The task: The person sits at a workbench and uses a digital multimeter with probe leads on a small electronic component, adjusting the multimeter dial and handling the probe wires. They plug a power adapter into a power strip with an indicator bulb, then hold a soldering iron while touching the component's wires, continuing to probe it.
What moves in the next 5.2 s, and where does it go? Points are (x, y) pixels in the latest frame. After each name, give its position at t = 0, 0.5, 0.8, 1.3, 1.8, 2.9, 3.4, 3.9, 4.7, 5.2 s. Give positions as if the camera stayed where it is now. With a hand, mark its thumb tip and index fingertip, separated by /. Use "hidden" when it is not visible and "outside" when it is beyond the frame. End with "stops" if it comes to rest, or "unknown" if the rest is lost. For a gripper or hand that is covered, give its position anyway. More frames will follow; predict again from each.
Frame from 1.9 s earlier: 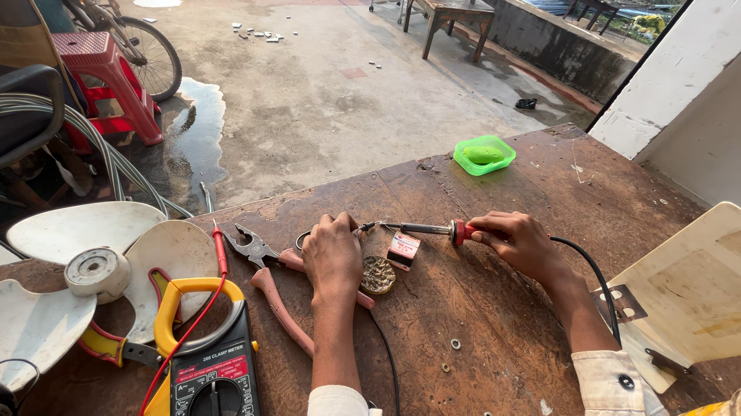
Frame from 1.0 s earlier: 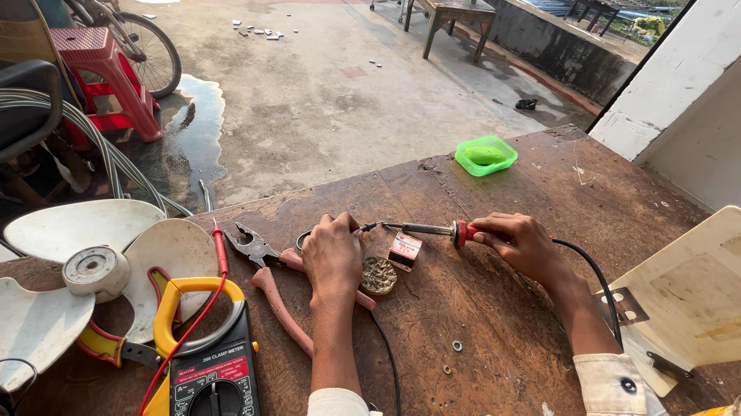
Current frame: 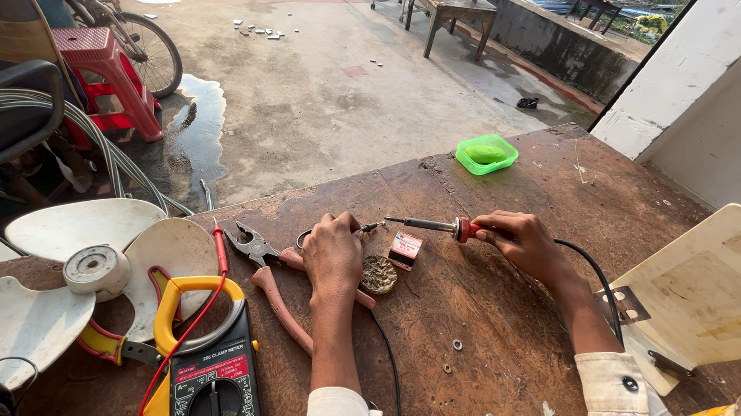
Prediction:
red-handled soldering iron: (462, 229) (455, 216) (459, 211) (457, 207) (472, 201) (448, 208) (449, 208) (451, 208) stops
right hand: (479, 234)/(473, 221) (470, 226)/(472, 211) (474, 223)/(476, 210) (473, 222)/(476, 210) (479, 214)/(489, 206) (461, 222)/(467, 207) stops

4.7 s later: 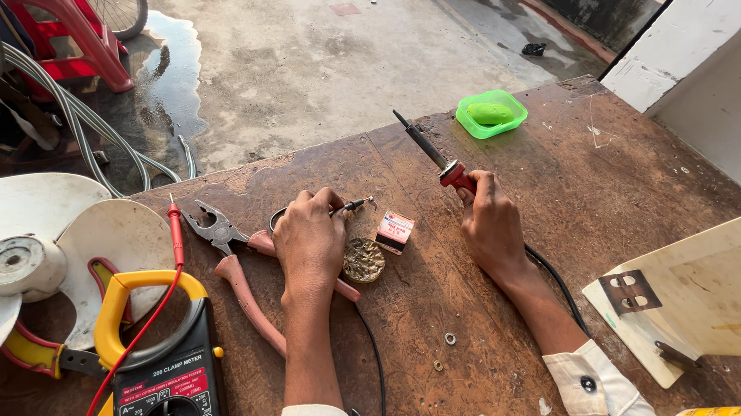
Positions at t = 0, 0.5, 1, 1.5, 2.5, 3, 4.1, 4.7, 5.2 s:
red-handled soldering iron: (453, 174) (453, 174) (453, 174) (433, 187) (443, 181) (449, 181) stops
black multimeter probe: (348, 207) (349, 205) (350, 201) (346, 193) (326, 164) (336, 176) (374, 199) stops
small box-shaped component with red and white label: (394, 231) (394, 231) (394, 231) (394, 231) (394, 231) (394, 231) (409, 213) (412, 212) (418, 207)
left hand: (342, 211)/(336, 209) (344, 210)/(337, 208) (343, 200)/(335, 206) (337, 192)/(327, 204) (324, 189)/(315, 180) (327, 191)/(322, 183) (372, 206)/(366, 200) stops
right hand: (466, 193)/(471, 179) (462, 191)/(471, 178) (467, 196)/(473, 177) (446, 201)/(452, 187) (464, 200)/(464, 185) (455, 198)/(468, 177) (407, 232)/(419, 200) (408, 233)/(425, 199) (410, 227)/(427, 197)

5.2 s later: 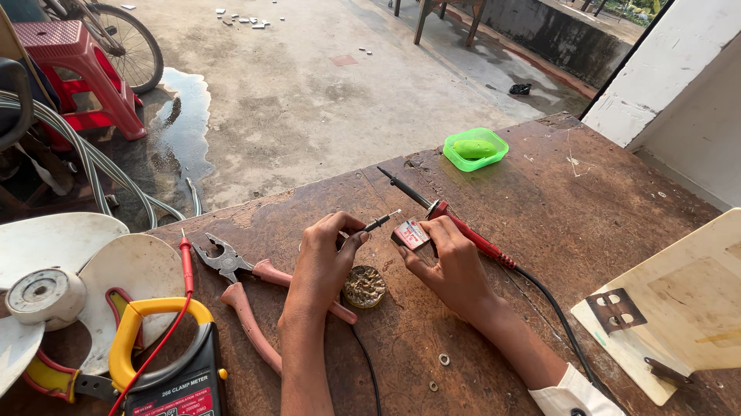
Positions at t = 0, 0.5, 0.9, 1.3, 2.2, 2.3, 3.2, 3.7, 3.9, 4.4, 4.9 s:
red-handled soldering iron: (440, 210) (440, 210) (440, 210) (440, 210) (451, 210) (456, 208) (450, 223) (453, 224) (450, 227) stops
black multimeter probe: (370, 226) (372, 228) (372, 229) (365, 224) (350, 215) (347, 213) (350, 227) stops
left hand: (365, 233)/(362, 229) (364, 229)/(365, 231) (363, 230)/(366, 239) (358, 228)/(358, 228) (344, 225)/(339, 224) (341, 224)/(336, 223) (331, 241)/(342, 229) (332, 240)/(336, 233) (332, 241)/(338, 232) (336, 238)/(341, 231) (337, 235)/(342, 231)
right hand: (403, 254)/(418, 226) (402, 254)/(418, 226) (407, 249)/(425, 224) (402, 259)/(426, 231) (456, 225)/(469, 209) (461, 224)/(471, 204) (463, 236)/(462, 215) (464, 238)/(467, 215) (464, 241)/(465, 222) (469, 235)/(464, 220) (466, 241)/(467, 223)

